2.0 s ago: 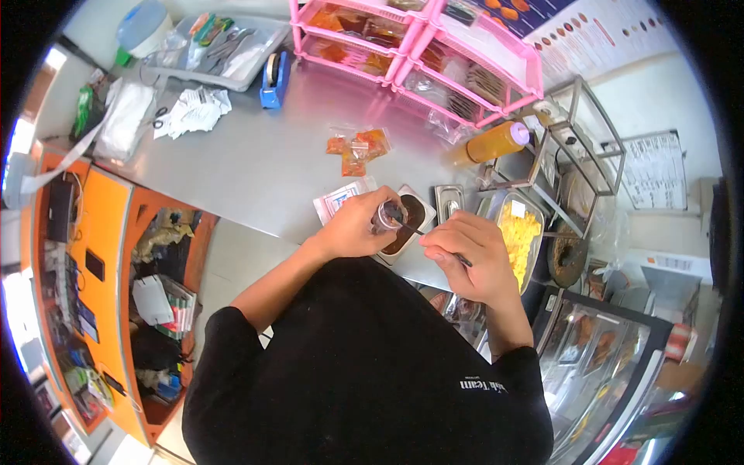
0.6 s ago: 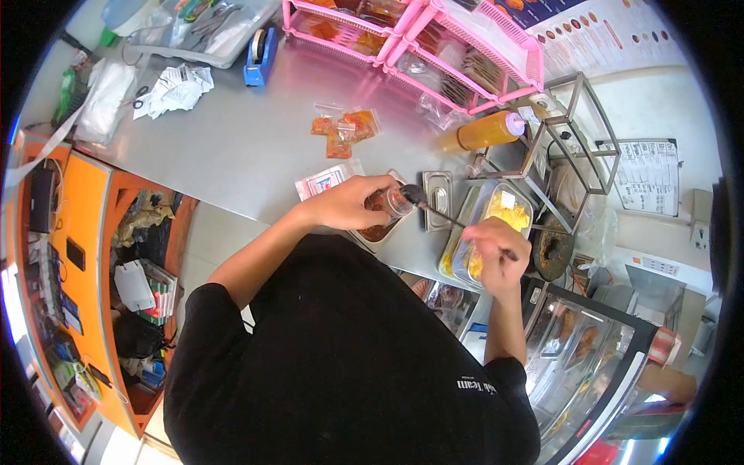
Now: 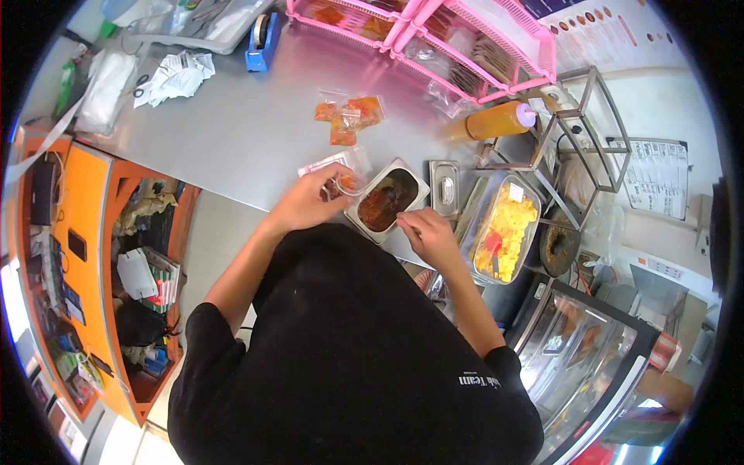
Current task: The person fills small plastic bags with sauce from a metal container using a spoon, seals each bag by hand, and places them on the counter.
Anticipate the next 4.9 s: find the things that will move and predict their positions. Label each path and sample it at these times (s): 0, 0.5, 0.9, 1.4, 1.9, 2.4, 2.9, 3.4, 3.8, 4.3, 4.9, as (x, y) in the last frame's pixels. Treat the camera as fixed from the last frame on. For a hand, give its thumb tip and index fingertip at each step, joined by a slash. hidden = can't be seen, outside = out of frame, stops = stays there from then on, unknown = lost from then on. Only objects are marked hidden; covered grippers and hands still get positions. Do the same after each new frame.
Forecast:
black long-handled spoon: (403, 222) (406, 218) (418, 203) (403, 207) (408, 208) (399, 213) (407, 214) (467, 207) (450, 235) (453, 241) (430, 211)
small clear zip bag: (342, 186) (346, 193) (346, 194) (347, 196) (345, 194) (346, 198) (340, 187) (388, 198) (397, 199) (391, 194) (346, 167)
left hand: (348, 201)/(354, 180) (354, 207)/(358, 186) (353, 208)/(357, 187) (353, 210)/(357, 191) (354, 207)/(357, 188) (355, 211)/(357, 192) (348, 203)/(351, 182) (385, 218)/(406, 181) (389, 221)/(416, 182) (382, 216)/(413, 176) (342, 177)/(352, 144)
right hand: (399, 225)/(401, 219) (411, 233)/(412, 226) (415, 203)/(415, 200) (412, 200)/(408, 204) (432, 199)/(421, 205) (420, 205)/(407, 210) (442, 209)/(426, 212) (517, 213)/(496, 211) (470, 257)/(470, 248) (470, 278)/(470, 264) (464, 205)/(448, 209)

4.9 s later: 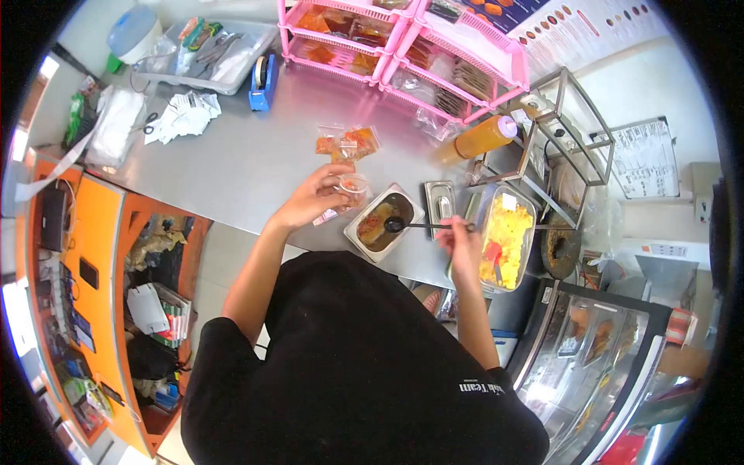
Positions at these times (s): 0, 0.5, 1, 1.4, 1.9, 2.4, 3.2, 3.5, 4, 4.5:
black long-handled spoon: (428, 226) (391, 217) stops
small clear zip bag: (348, 191) (355, 189) (369, 225) (353, 229) (309, 244) (296, 282) (297, 281) (298, 272) (299, 253) (298, 249)
left hand: (345, 199)/(351, 170) (362, 206)/(344, 165) (365, 235)/(359, 197) (347, 233)/(337, 201) (304, 257)/(317, 247) (295, 285)/(297, 284) (284, 279)/(279, 273) (284, 263)/(287, 257) (292, 243)/(289, 238) (279, 237)/(278, 242)
right hand: (458, 216)/(444, 222) (425, 213)/(407, 212) (400, 207)/(387, 218) (369, 214)/(364, 215) (325, 238)/(326, 235) (299, 265)/(296, 261) (298, 273)/(302, 268) (304, 257)/(299, 258) (308, 240)/(310, 245) (311, 254)/(302, 243)

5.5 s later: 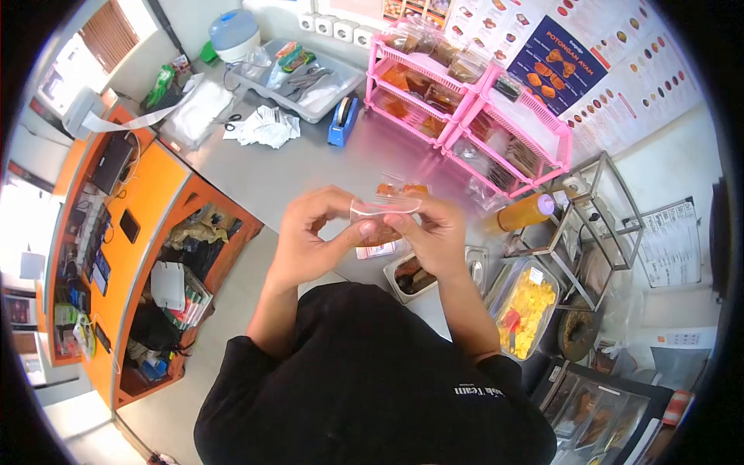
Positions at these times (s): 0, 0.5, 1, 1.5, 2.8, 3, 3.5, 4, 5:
small clear zip bag: (382, 221) (395, 209) (392, 207) (411, 217) (401, 213) stops
small clear zip bag: hidden hidden hidden hidden (484, 208) (471, 216) (411, 265) (374, 267) (373, 258)
left hand: (367, 218)/(368, 207) (371, 195)/(372, 186) (396, 206)/(396, 189) (406, 207)/(404, 201) (374, 203)/(367, 216) (407, 205)/(405, 200) (418, 242)/(412, 249) (379, 289)/(387, 252) (384, 267)/(381, 259)
right hand: (384, 219)/(384, 208) (413, 202)/(413, 190) (408, 202)/(409, 196) (424, 208)/(425, 202) (484, 204)/(486, 210) (475, 212)/(478, 211) (430, 263)/(424, 262) (377, 278)/(376, 275) (441, 263)/(441, 265)

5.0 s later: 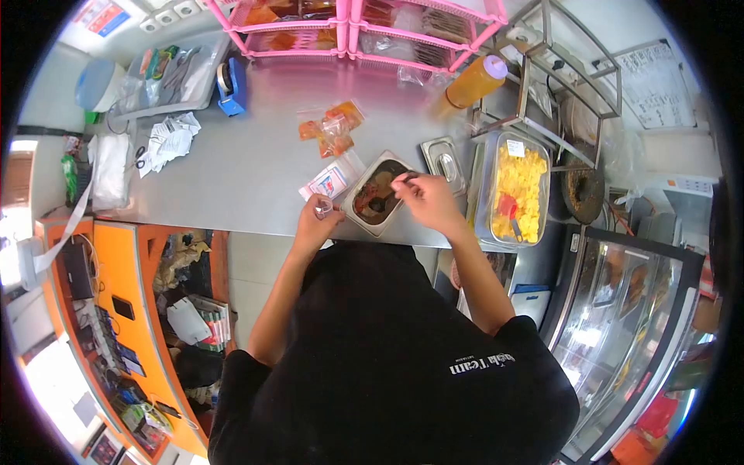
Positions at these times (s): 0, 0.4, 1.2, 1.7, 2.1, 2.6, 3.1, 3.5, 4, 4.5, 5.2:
black long-handled spoon: (393, 192) (389, 195) (391, 204) (386, 195) (392, 189) (408, 178) (403, 203) (399, 206) (399, 200) stops
right hand: (394, 186)/(395, 187) (399, 192)/(400, 192) (405, 201)/(404, 201) (405, 190)/(404, 189) (409, 182)/(408, 185) (404, 181)/(406, 178) (401, 216)/(391, 208) (395, 217)/(393, 210) (392, 207)/(390, 202) (383, 208)/(382, 204) (382, 203)/(378, 202)

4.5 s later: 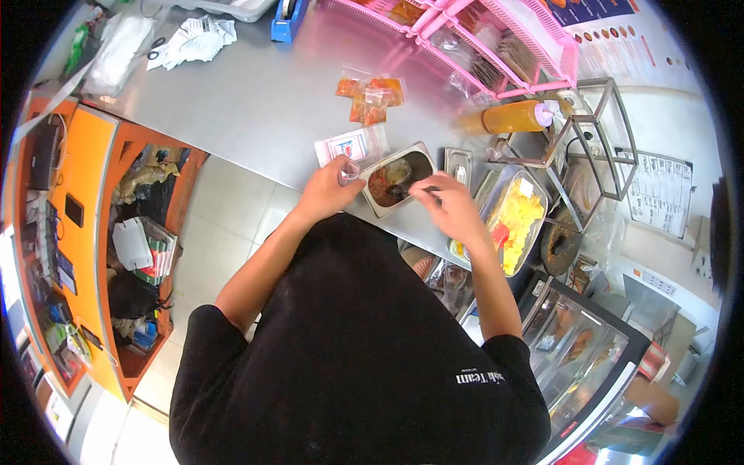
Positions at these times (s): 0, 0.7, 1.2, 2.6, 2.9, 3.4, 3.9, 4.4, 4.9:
small clear zip bag: (349, 173) (351, 171) (350, 167) (347, 164) (348, 166) (366, 181) (382, 176) (353, 150) (355, 153)
rectangular steel sauce container: (398, 179) (398, 179) (398, 179) (398, 179) (398, 179) (412, 190) (414, 175) (419, 168) (419, 168)
left hand: (360, 181)/(352, 172) (364, 178)/(354, 169) (360, 176)/(349, 164) (363, 172)/(355, 165) (363, 172)/(359, 166) (381, 188)/(378, 183) (395, 185)/(391, 172) (372, 155)/(370, 155) (372, 161)/(371, 158)
right hand: (414, 194)/(413, 189) (407, 188)/(403, 186) (420, 187)/(415, 183) (415, 200)/(413, 194) (424, 201)/(422, 198) (410, 197)/(404, 194) (416, 178)/(408, 177) (423, 180)/(412, 177) (448, 198)/(439, 191)

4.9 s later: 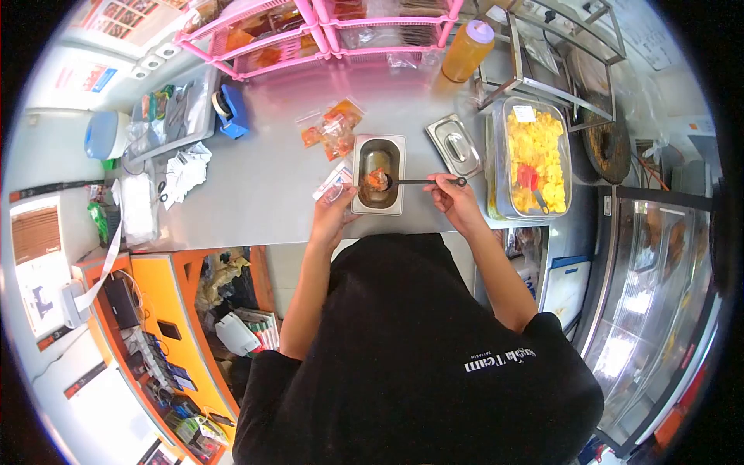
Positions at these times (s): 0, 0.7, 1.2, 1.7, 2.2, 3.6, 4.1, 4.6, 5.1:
black long-handled spoon: (416, 181) (423, 169) (432, 166) (453, 156) (439, 147) (337, 212) (334, 130) (344, 110) (349, 96)
small clear zip bag: (335, 192) (346, 187) (343, 179) (375, 171) (388, 164) (340, 181) (341, 178) (347, 186) (340, 170)
left hand: (352, 189)/(352, 186) (365, 184)/(363, 182) (356, 189)/(341, 175) (383, 187)/(376, 154) (398, 179)/(395, 145) (357, 192)/(355, 173) (354, 199)/(362, 173) (333, 177)/(359, 170) (346, 189)/(353, 184)
right hand: (440, 178)/(430, 177) (449, 166)/(439, 165) (461, 163)/(449, 163) (491, 136)/(475, 143) (464, 132)/(450, 138) (353, 254)/(359, 222) (320, 71)/(339, 99) (328, 49)/(342, 79) (343, 13)/(350, 53)

